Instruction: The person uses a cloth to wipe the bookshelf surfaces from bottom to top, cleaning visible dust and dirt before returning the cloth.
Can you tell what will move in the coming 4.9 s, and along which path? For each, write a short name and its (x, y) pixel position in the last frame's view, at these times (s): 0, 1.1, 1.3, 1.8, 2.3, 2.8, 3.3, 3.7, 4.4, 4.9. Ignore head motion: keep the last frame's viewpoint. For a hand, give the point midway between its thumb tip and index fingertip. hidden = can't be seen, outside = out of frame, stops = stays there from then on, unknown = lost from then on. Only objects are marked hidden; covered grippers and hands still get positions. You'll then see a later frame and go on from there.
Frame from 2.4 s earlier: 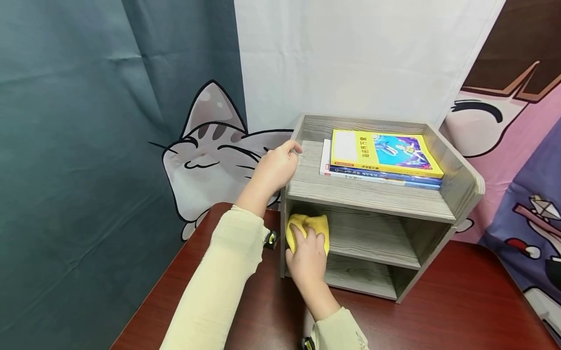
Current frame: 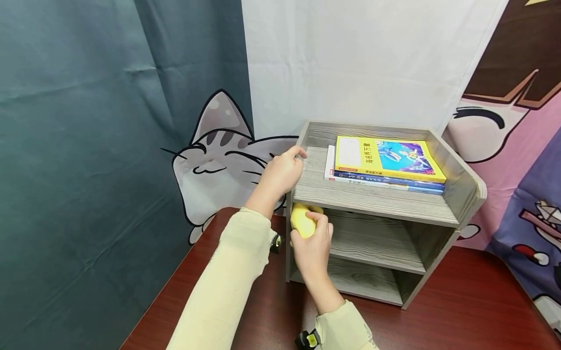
yellow cloth: (303, 220) (329, 244) (363, 245) (468, 179) (465, 173) (448, 165) (441, 182) (438, 188) (418, 193) (416, 195)
left hand: (302, 155) (303, 156) (301, 156) (301, 156) (301, 156) (301, 157) (301, 156) (302, 156) (304, 147) (299, 202)
right hand: (302, 224) (339, 255) (376, 245) (492, 169) (476, 161) (449, 174) (443, 194) (440, 200) (416, 197) (411, 203)

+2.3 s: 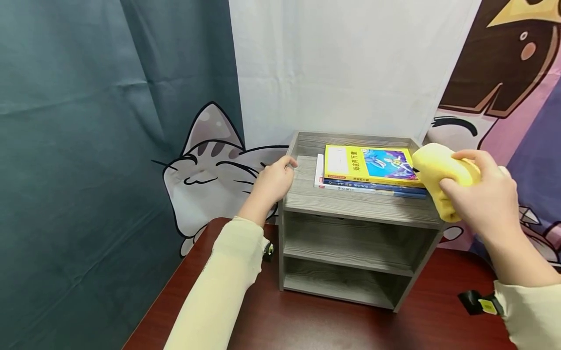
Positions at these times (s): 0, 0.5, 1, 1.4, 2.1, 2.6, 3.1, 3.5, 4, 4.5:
yellow cloth: (444, 177) (428, 170) (423, 186) (420, 191) (402, 197) (401, 198) (404, 197) (402, 197) (401, 197) (387, 196)
left hand: (293, 165) (293, 165) (292, 164) (293, 164) (295, 155) (291, 209) (287, 212) stops
right hand: (452, 166) (429, 178) (425, 197) (423, 203) (401, 201) (397, 206) (397, 201) (398, 203) (394, 204) (379, 204)

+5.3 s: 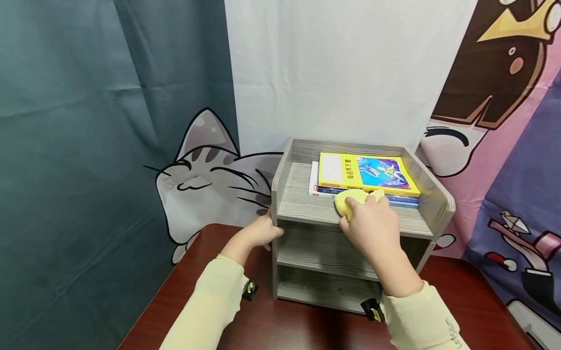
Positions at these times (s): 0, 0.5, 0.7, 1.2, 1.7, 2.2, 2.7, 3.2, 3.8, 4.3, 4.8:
yellow cloth: (356, 201) (340, 200) (335, 199) (323, 199) (311, 198) (300, 198) (289, 201) (285, 202) (286, 205) (289, 198) (292, 188)
right hand: (347, 211) (331, 210) (326, 210) (312, 209) (300, 209) (289, 209) (287, 201) (282, 197) (286, 200) (289, 189) (292, 178)

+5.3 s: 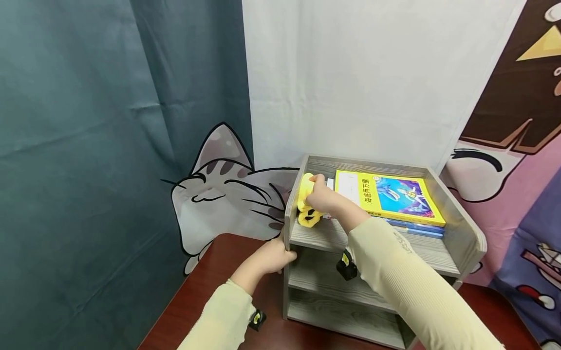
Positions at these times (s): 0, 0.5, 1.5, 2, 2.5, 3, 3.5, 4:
yellow cloth: (308, 200) (310, 193) (313, 180) (311, 185) (306, 203) (303, 220) (329, 152) (317, 167)
right hand: (309, 190) (311, 184) (316, 169) (313, 174) (309, 193) (304, 212) (331, 154) (321, 179)

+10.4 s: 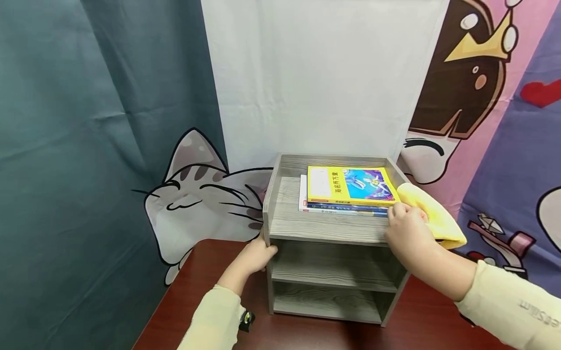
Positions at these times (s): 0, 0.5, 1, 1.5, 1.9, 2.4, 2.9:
yellow cloth: (432, 215) (449, 229) (469, 242) (467, 259) (445, 272) (429, 278) (424, 283)
left hand: (272, 238) (270, 238) (269, 241) (251, 256) (256, 266) stops
right hand: (407, 231) (440, 255) (466, 256) (466, 271) (443, 280) (422, 285) (416, 291)

